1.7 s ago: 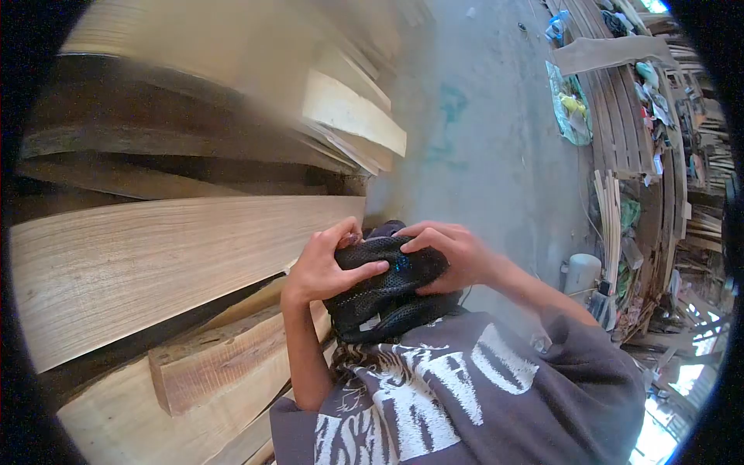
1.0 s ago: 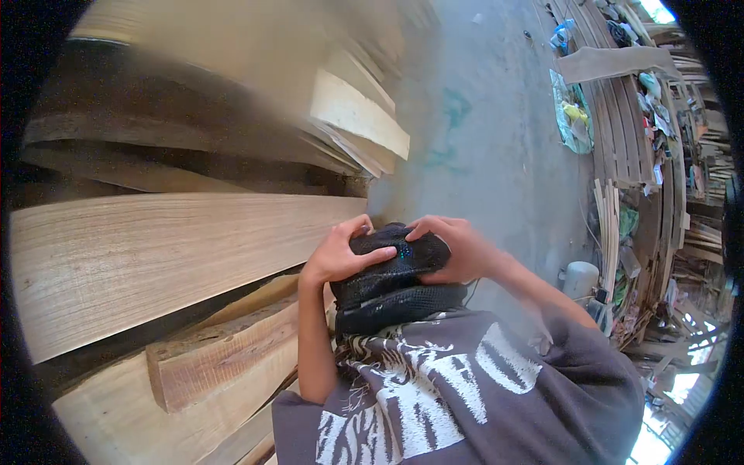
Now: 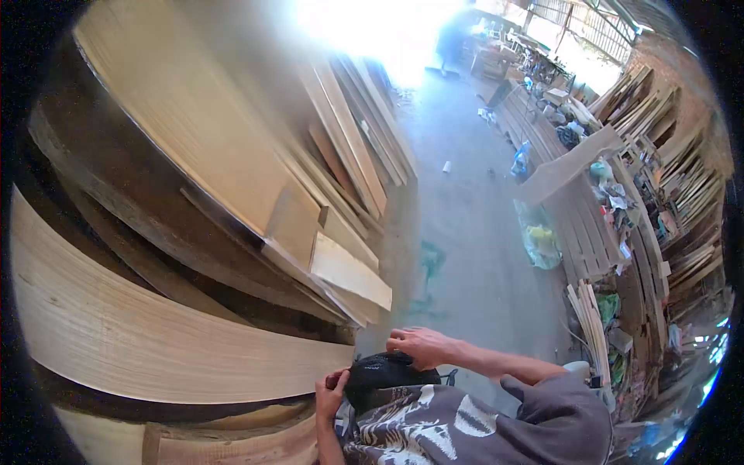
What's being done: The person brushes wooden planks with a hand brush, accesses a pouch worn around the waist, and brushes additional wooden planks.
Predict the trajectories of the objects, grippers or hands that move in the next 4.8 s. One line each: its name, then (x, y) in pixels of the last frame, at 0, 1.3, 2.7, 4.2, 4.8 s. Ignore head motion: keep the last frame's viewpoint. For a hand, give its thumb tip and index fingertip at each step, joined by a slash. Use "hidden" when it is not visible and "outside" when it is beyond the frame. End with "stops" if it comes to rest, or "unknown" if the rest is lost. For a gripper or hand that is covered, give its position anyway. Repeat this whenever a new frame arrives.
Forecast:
small hand brush with pale bristles: (342, 409) (337, 374) (338, 464) (353, 233) (196, 45)
left hand: (346, 373)/(348, 370) (354, 363)/(354, 361) (352, 459)/(337, 446) (351, 243)/(349, 233) (207, 76)/(215, 56)
right hand: (412, 363)/(393, 349) (378, 351)/(373, 345) (358, 456)/(344, 447) (473, 266)/(472, 266) (259, 146)/(257, 113)

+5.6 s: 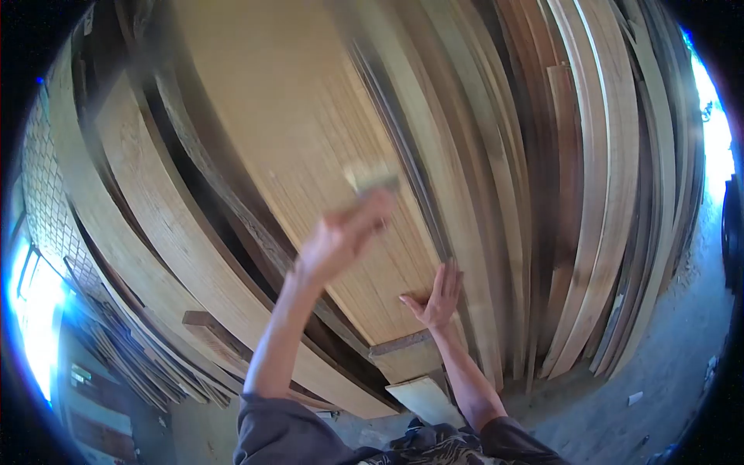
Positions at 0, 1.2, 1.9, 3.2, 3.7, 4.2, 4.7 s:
small hand brush with pale bristles: (374, 184) (252, 193) (263, 173) (302, 162) (405, 350) (507, 458) outside
left hand: (373, 221)/(384, 202) (268, 216)/(270, 204) (294, 195)/(299, 180) (318, 188)/(325, 170) (402, 369)/(411, 355) (396, 446)/(393, 425) (448, 454)/(447, 446)
right hand: (401, 296)/(443, 262) (402, 299)/(445, 265) (403, 301)/(445, 265) (413, 301)/(443, 267) (405, 361)/(401, 338) (509, 453)/(507, 456) outside

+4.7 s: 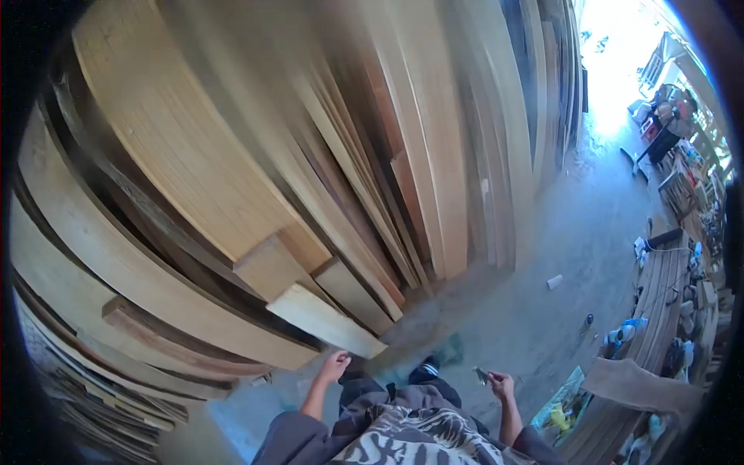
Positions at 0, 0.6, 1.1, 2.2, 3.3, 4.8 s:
small hand brush with pale bristles: (484, 377) (504, 366) (507, 254) (438, 43) outside (429, 52)
left hand: (350, 359)/(347, 352) (393, 352)/(389, 350) (433, 258)/(431, 256) (449, 123)/(456, 98) (449, 121)/(458, 95) (447, 122)/(454, 101)
right hand: (489, 376)/(490, 375) (513, 367)/(514, 365) (518, 254)/(516, 252) (448, 40)/(448, 44) (449, 15)/(441, 3) (448, 66)/(437, 52)

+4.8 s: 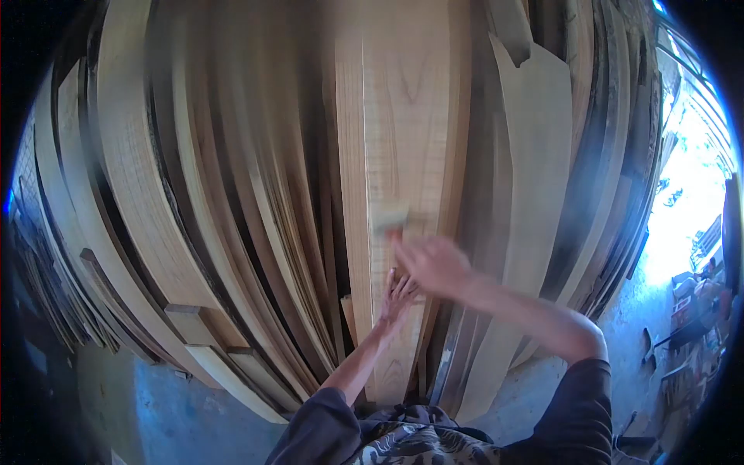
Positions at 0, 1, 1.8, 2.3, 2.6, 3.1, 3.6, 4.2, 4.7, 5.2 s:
small hand brush with pale bristles: (391, 222) (393, 141) (414, 97) (452, 256) (571, 128) (539, 271) (577, 172) (580, 147) (533, 286) (498, 351)
left hand: (406, 297)/(429, 277) (408, 298)/(431, 275) (409, 295)/(429, 274) (417, 305)/(430, 279) (486, 312)/(510, 291) (500, 346)/(521, 329) (485, 339)/(509, 321) (496, 349)/(518, 327) (486, 361)/(503, 337) (395, 416)/(384, 405)
right hand: (407, 252)/(402, 226) (414, 137)/(416, 130) (446, 124)/(441, 112) (472, 266)/(462, 251) (577, 158)/(574, 143) (557, 272)/(549, 262) (584, 198)/(582, 185) (591, 157)/(587, 148) (546, 307)/(545, 293) (583, 151)/(583, 140)

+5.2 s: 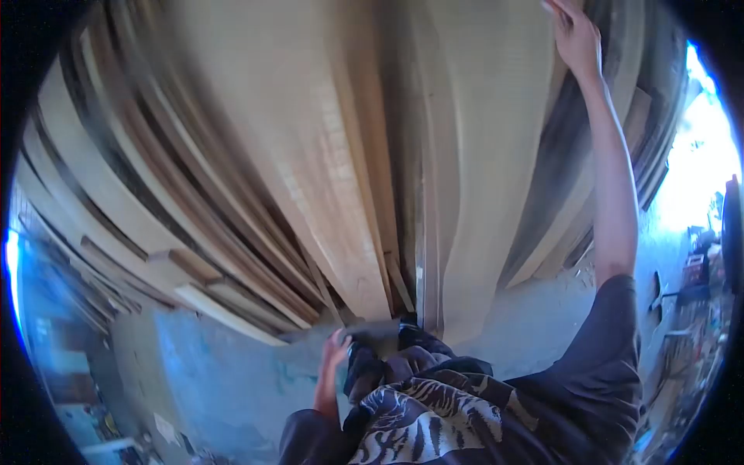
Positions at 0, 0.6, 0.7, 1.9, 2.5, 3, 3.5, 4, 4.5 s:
small hand brush with pale bristles: (454, 281) (421, 335) (416, 344) (178, 348) (154, 341) (109, 321) (96, 304) (60, 265) (58, 252)
left hand: (353, 341)/(344, 328) (326, 407)/(326, 404) (307, 409)/(308, 405) (205, 430)/(209, 430) (134, 384)/(138, 384) (127, 379)/(130, 380) (95, 318)/(95, 316) (87, 282)/(84, 273) (91, 281)/(86, 270)
right hand: (549, 14)/(548, 0) (456, 331)/(452, 323) (425, 340)/(421, 335) (178, 343)/(179, 341) (152, 337)/(154, 336) (108, 318)/(110, 317) (95, 302)/(97, 300) (60, 268)/(60, 265) (61, 260)/(59, 256)

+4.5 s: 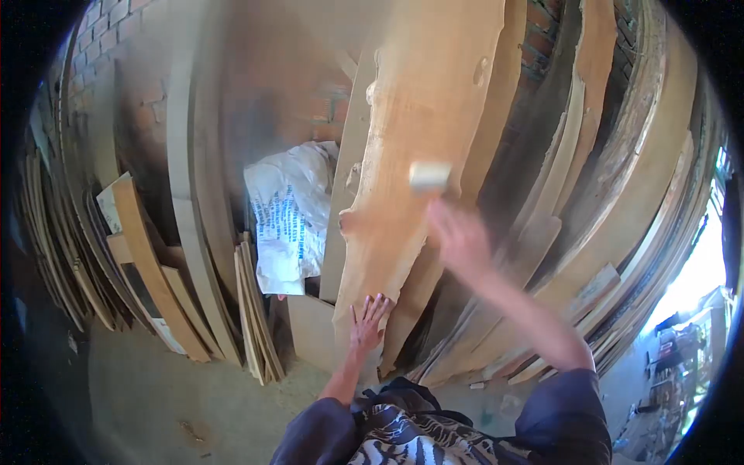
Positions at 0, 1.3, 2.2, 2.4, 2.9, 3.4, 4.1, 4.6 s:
small hand brush with pale bristles: (430, 183) (446, 33) (445, 145) (399, 269) (492, 84) (369, 249) (394, 159) (404, 121)
left hand: (382, 332)/(387, 299) (385, 334)/(386, 299) (381, 334)/(386, 300) (381, 334)/(386, 300) (379, 322)/(381, 286) (373, 261)/(364, 254) (359, 200)/(390, 173) (399, 114)/(407, 109)
right hand: (443, 228)/(437, 202) (447, 67)/(444, 50) (460, 196)/(445, 173) (420, 280)/(408, 267) (505, 126)/(511, 108) (395, 242)/(409, 213) (386, 248)/(418, 199) (386, 248)/(420, 198)

